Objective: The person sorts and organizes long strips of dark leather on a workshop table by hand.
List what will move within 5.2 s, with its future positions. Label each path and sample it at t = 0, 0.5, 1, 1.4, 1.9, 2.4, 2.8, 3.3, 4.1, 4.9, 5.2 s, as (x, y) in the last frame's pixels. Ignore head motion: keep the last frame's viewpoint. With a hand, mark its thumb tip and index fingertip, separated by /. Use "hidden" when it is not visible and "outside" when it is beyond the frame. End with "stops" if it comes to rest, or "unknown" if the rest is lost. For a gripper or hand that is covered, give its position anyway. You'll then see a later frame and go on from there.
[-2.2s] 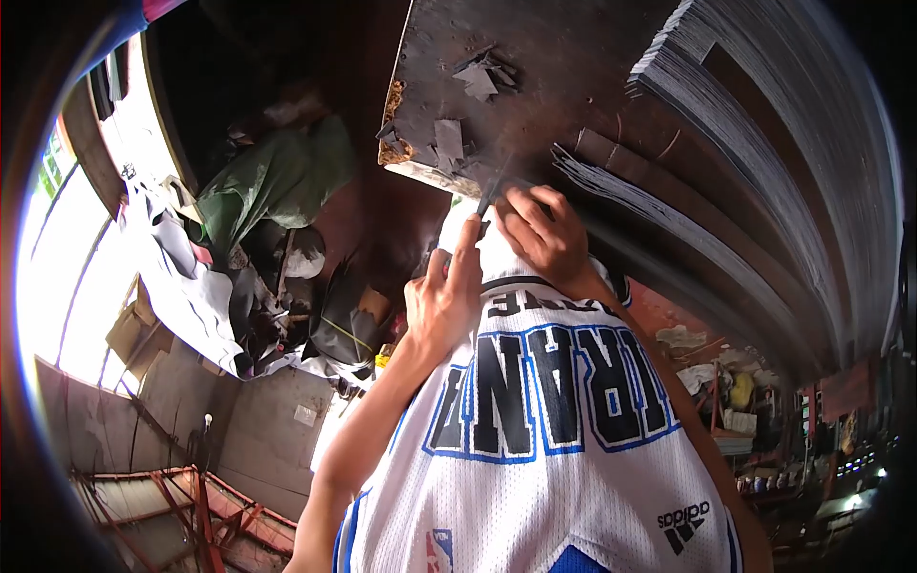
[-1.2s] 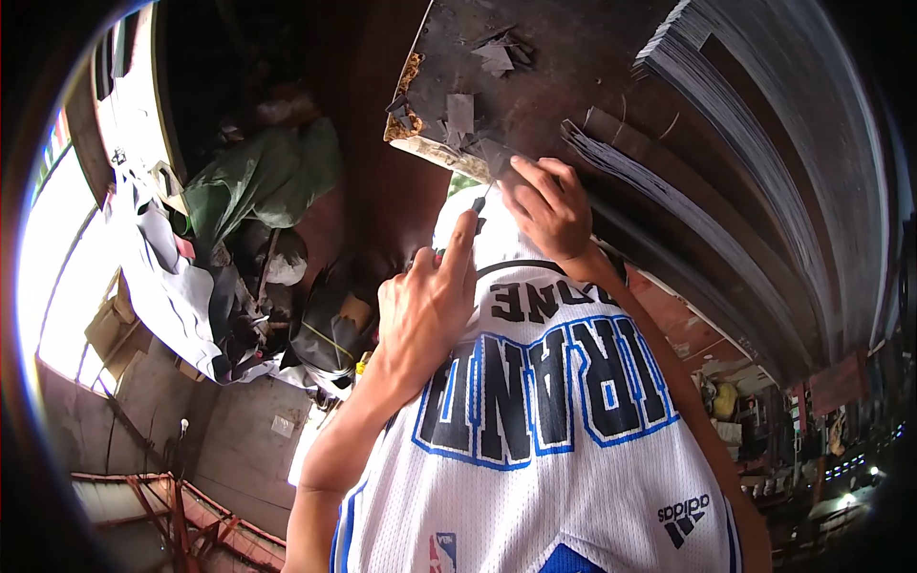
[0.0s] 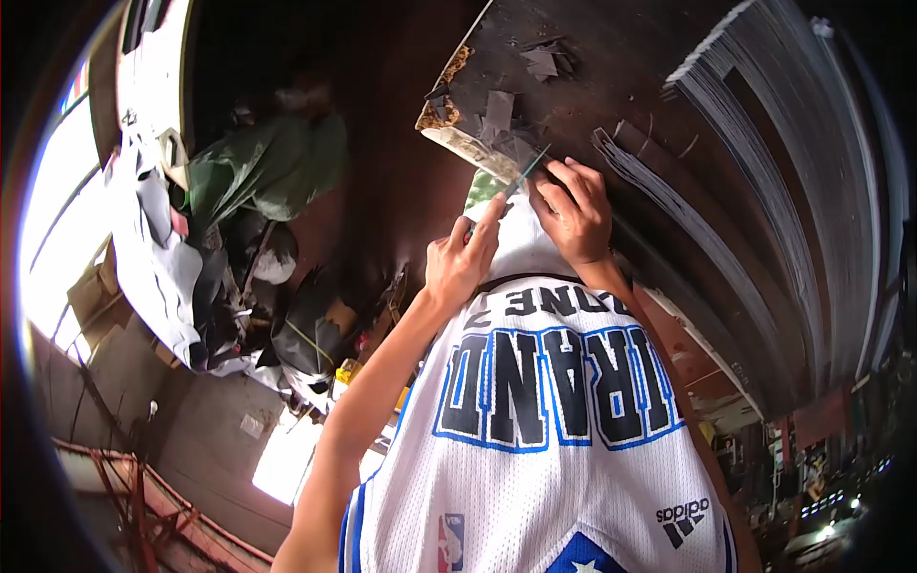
long dark leather strip marked XL-127: (692, 304) (699, 321) (701, 310) (697, 313) (695, 325) (700, 321) (699, 321) (693, 330) (697, 332) (694, 332) (684, 342)

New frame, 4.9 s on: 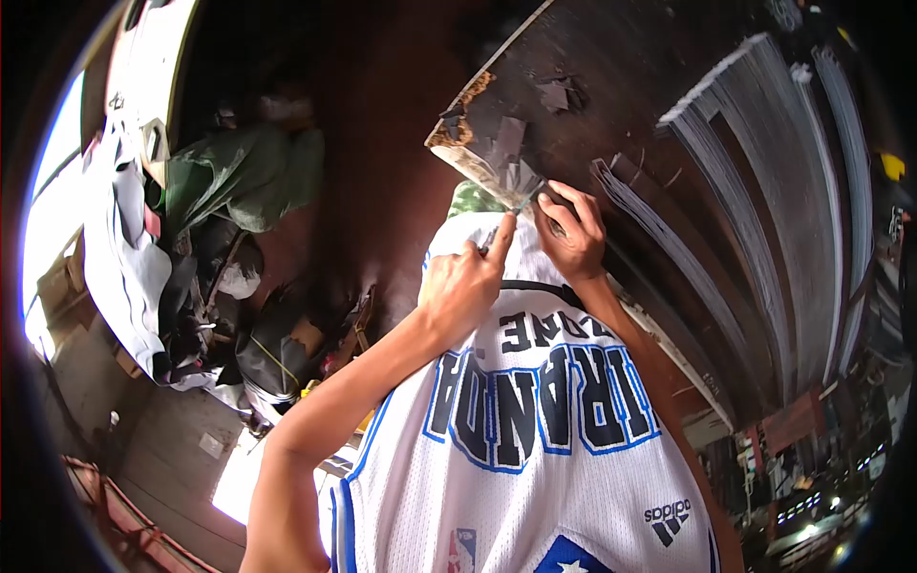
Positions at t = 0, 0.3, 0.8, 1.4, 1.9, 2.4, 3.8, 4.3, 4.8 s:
utility knife with teal blade end and red-black handle: (516, 211) (509, 208) (510, 213) (514, 212) (488, 201) (506, 217) (515, 203) stops
long dark leather strip marked XL-127: (676, 341) (666, 351) (665, 350) (669, 344) (665, 345) (664, 345) (662, 347) (682, 333) (685, 316)
left hand: (492, 262)/(509, 214) (487, 251)/(498, 211) (493, 252)/(504, 215) (490, 265)/(507, 217) (465, 239)/(478, 202) (488, 257)/(500, 219) (498, 245)/(509, 209) (500, 258)/(514, 213) (494, 264)/(506, 207)

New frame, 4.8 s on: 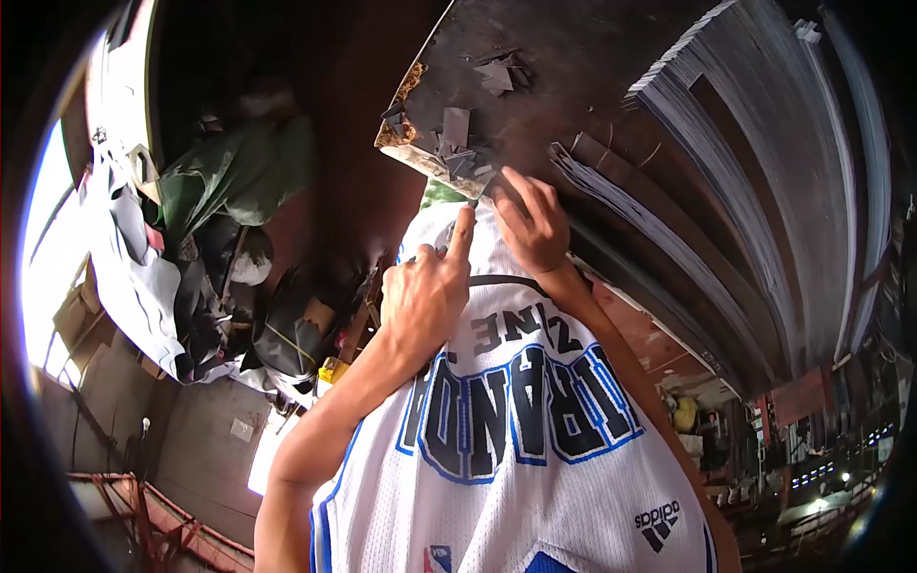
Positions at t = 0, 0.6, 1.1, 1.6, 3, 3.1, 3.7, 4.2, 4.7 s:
utility knife with teal blade end and red-black handle: (473, 203) (476, 200) (471, 209) (474, 201) (474, 201) (473, 201) (468, 205) (466, 211) (440, 198)
long dark leather strip marked XL-127: (666, 315) (653, 327) (649, 337) (668, 312) (664, 317) (658, 315) (636, 347) (644, 339) (628, 352)
left hand: (450, 268)/(457, 206) (461, 248)/(467, 208) (455, 259)/(465, 214) (455, 258)/(468, 205) (453, 266)/(462, 204) (448, 270)/(460, 209) (456, 253)/(460, 211) (447, 272)/(458, 216) (419, 238)/(428, 207)

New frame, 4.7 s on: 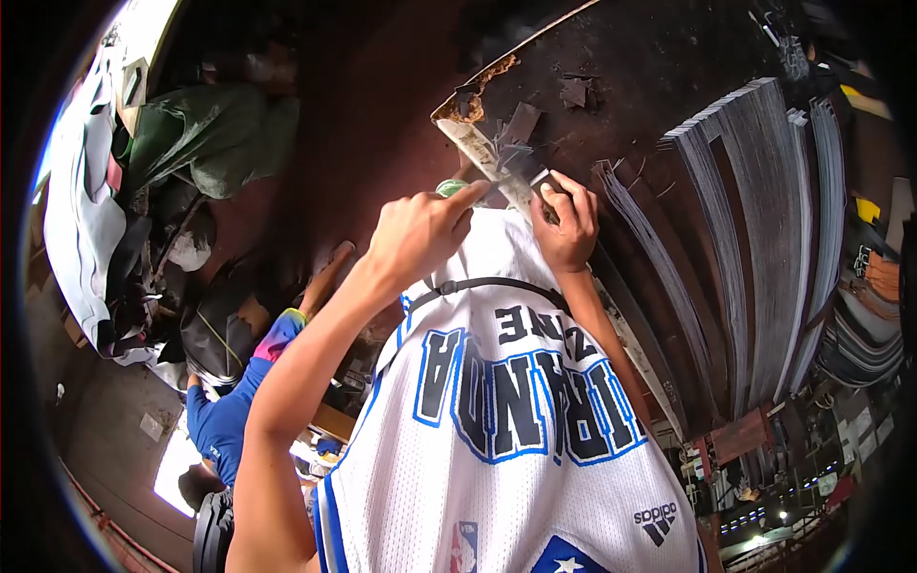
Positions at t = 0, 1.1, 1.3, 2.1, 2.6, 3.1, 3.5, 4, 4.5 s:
utility knife with teal blade end and red-black handle: (494, 182) (525, 190) (523, 190) (521, 197) (520, 193) (515, 196) (518, 200) (500, 185) (515, 193)
long dark leather strip marked XL-127: (648, 352) (670, 318) (661, 322) (658, 346) (662, 330) (644, 354) (656, 344) (646, 347) (641, 350)
left hand: (462, 217)/(477, 188) (498, 244)/(517, 191) (492, 248)/(516, 191) (497, 244)/(514, 200) (490, 255)/(510, 199) (490, 241)/(506, 200) (494, 249)/(509, 203) (470, 216)/(492, 185) (489, 237)/(507, 197)

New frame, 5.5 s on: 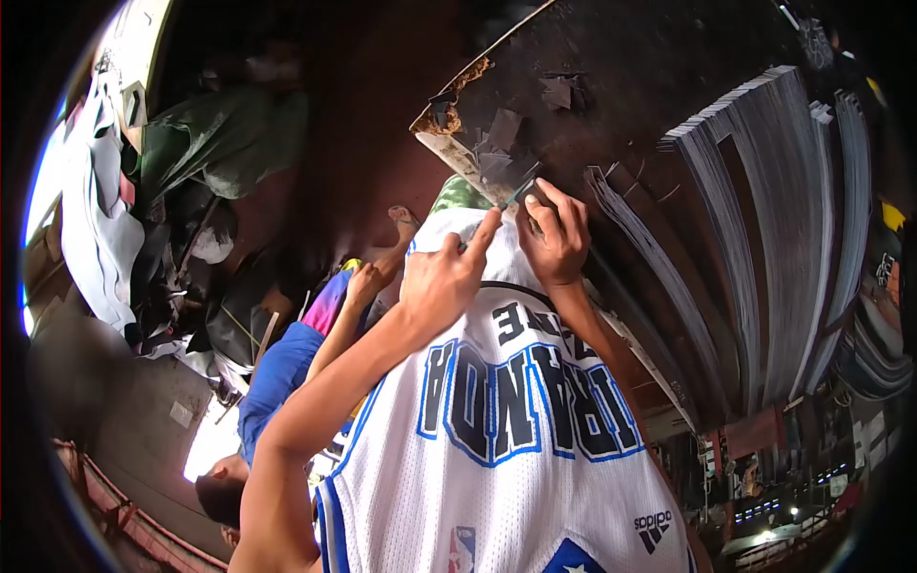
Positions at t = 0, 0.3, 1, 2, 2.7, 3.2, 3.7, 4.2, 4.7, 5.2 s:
utility knife with teal blade end and red-black handle: (503, 206) (488, 228) (481, 232) (448, 251) (441, 295) (443, 235) (615, 194) (619, 214) (633, 211) (628, 166)
long dark leather strip marked XL-127: (649, 350) (644, 362) (644, 367) (635, 378) (657, 393) (670, 421) (682, 404) (681, 396) stops
small pile of leather offcuts: (499, 146) (499, 146) (499, 146) (499, 146) (499, 146) (499, 146) (621, 188) (639, 210) (648, 229) (588, 221)
left hand: (479, 257)/(496, 212) (479, 255)/(492, 211) (469, 249)/(482, 208) (459, 241)/(470, 209) (429, 238)/(439, 199) (412, 181)/(436, 165) (582, 132)/(609, 128) (589, 158)/(610, 153) (602, 164)/(623, 159) (583, 117)/(609, 108)
right hand: (528, 207)/(531, 201) (527, 208)/(531, 201) (529, 208)/(532, 202) (529, 207)/(531, 202) (531, 206)/(538, 202) (540, 204)/(551, 199) (607, 228)/(628, 221) stops

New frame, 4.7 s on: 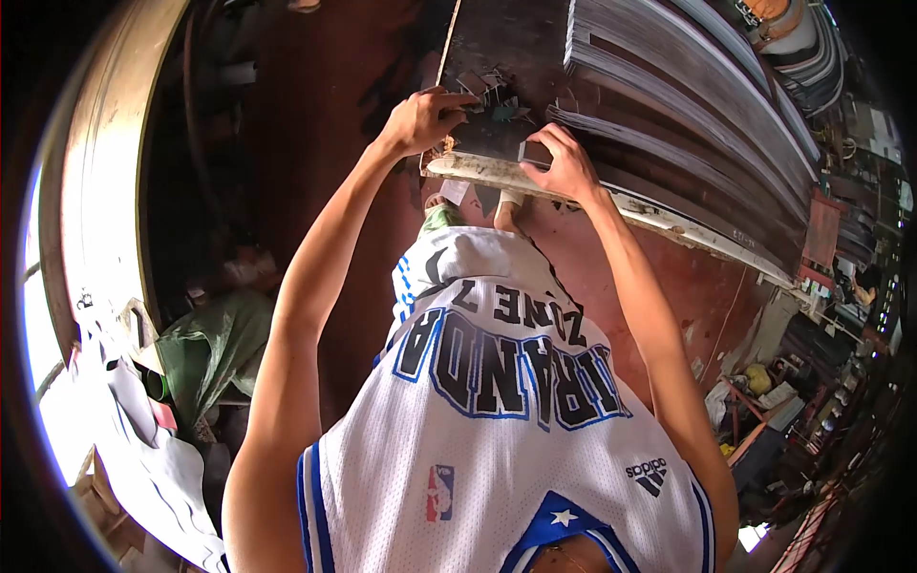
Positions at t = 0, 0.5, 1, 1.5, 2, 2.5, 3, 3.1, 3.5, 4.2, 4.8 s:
utility knife with teal blade end and red-black handle: (480, 107) (433, 81) (502, 3) (414, 13) (397, 17) stops
long dark leather strip marked XL-127: (735, 232) (741, 236) (743, 234) (724, 244) (704, 243) (704, 244) (692, 200) (665, 162) (637, 75) (634, 78) (631, 70)
small pile of leather offcuts: (497, 103) (392, 122) stops
left hand: (459, 117)/(472, 101) (405, 98)/(417, 75) (487, 18)/outside (401, 53)/(401, 30) (440, 202)/(450, 169) (429, 194)/(449, 157) (341, 120)/(353, 90) (278, 95)/(285, 70) (251, 41)/(258, 17) (297, 26)/(302, 7) (382, 142)/(390, 123)
right hand: (527, 164)/(531, 142) (530, 165)/(534, 144) (572, 179)/(581, 144) (551, 202)/(555, 176) (499, 216)/(504, 185) (612, 218)/(611, 186) (797, 275)/(800, 253) (811, 266)/(814, 243) (817, 206)/(817, 185) (790, 210)/(803, 183) (719, 225)/(724, 214)

